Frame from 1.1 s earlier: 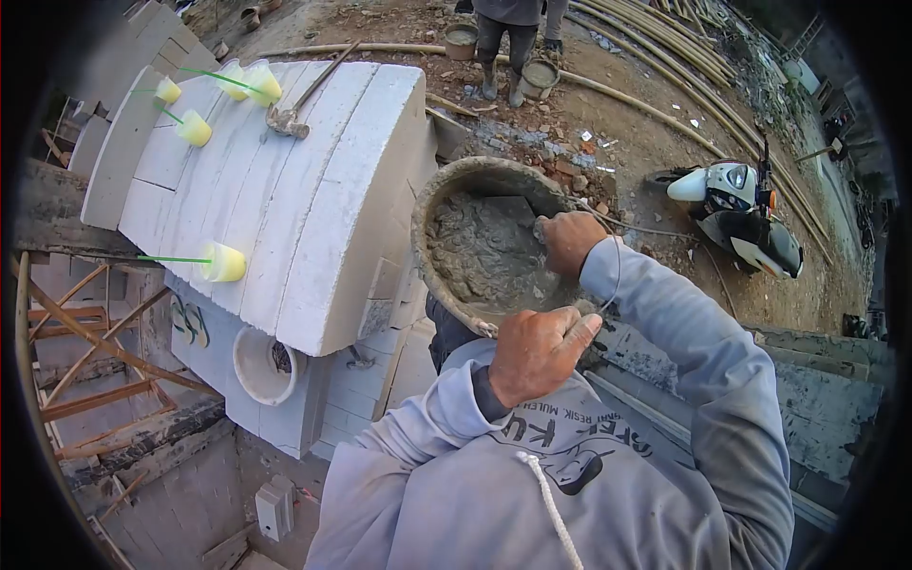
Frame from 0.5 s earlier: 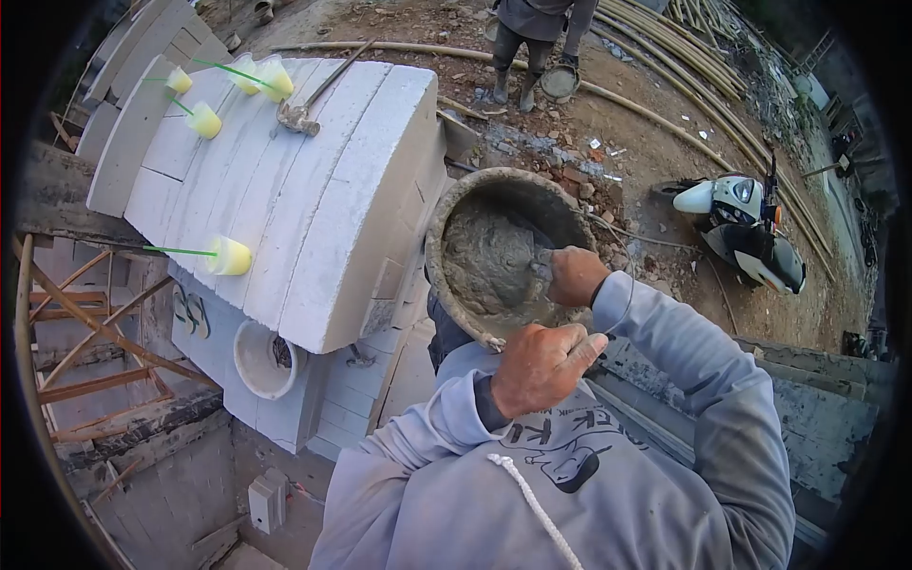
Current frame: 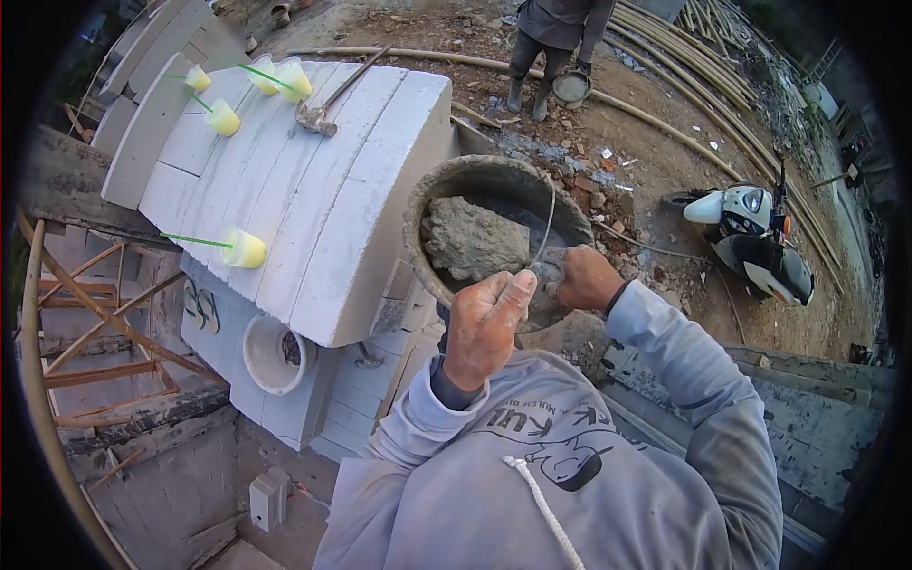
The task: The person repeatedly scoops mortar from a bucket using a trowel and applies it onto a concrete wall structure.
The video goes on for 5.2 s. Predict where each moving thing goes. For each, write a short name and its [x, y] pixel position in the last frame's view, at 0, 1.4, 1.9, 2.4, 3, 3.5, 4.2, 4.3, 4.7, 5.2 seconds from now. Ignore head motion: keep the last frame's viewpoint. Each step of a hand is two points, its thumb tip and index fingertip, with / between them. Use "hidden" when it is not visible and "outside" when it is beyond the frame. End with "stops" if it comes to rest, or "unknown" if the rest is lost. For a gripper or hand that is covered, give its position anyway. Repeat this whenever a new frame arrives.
mortar-caked bucket with wire handle: [494, 239] [542, 267] [545, 242] [544, 253] [548, 241] [566, 247] [609, 290] [616, 298] [607, 276] [553, 246]
steel trowel with wooden handle: [524, 261] hidden [640, 249] [568, 288] [571, 293] [594, 289] hidden hidden [873, 400] [569, 215]
left hand: [526, 275]/[520, 316] [489, 233]/[486, 258] [541, 247]/[534, 286] [610, 322]/[581, 350] [580, 281]/[559, 315] [557, 254]/[544, 292] [571, 240]/[553, 279] [580, 238]/[560, 280] [566, 234]/[547, 270] [593, 289]/[564, 323]

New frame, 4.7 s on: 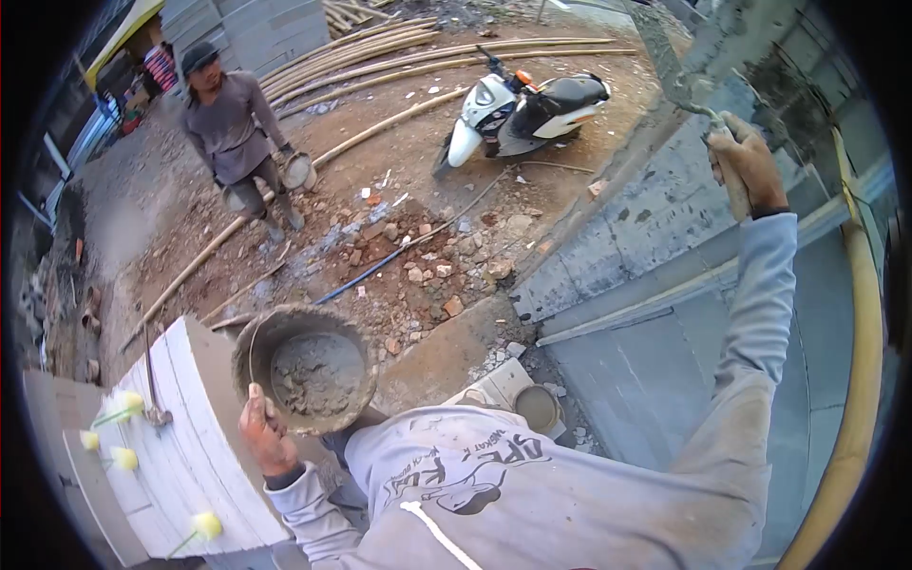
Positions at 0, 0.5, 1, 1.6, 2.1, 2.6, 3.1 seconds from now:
mortar-caked bucket with wire handle: [306, 369] [253, 400] [257, 406] [241, 419] [254, 402] [248, 406] [248, 406]
steel trowel with wooden handle: [681, 91] [283, 341] [326, 382] [328, 381] [350, 358] [327, 369] [331, 370]
left hand: [249, 387]/[265, 414] [283, 403]/[305, 429] [315, 405]/[326, 427] [241, 422]/[267, 444] [242, 409]/[265, 430] [238, 415]/[262, 438] [237, 420]/[261, 441]
right hand: [712, 137]/[711, 137] [316, 338]/[310, 331] [338, 385]/[345, 375] [347, 378]/[353, 366] [384, 362]/[387, 347] [356, 367]/[362, 355] [364, 365]/[368, 357]

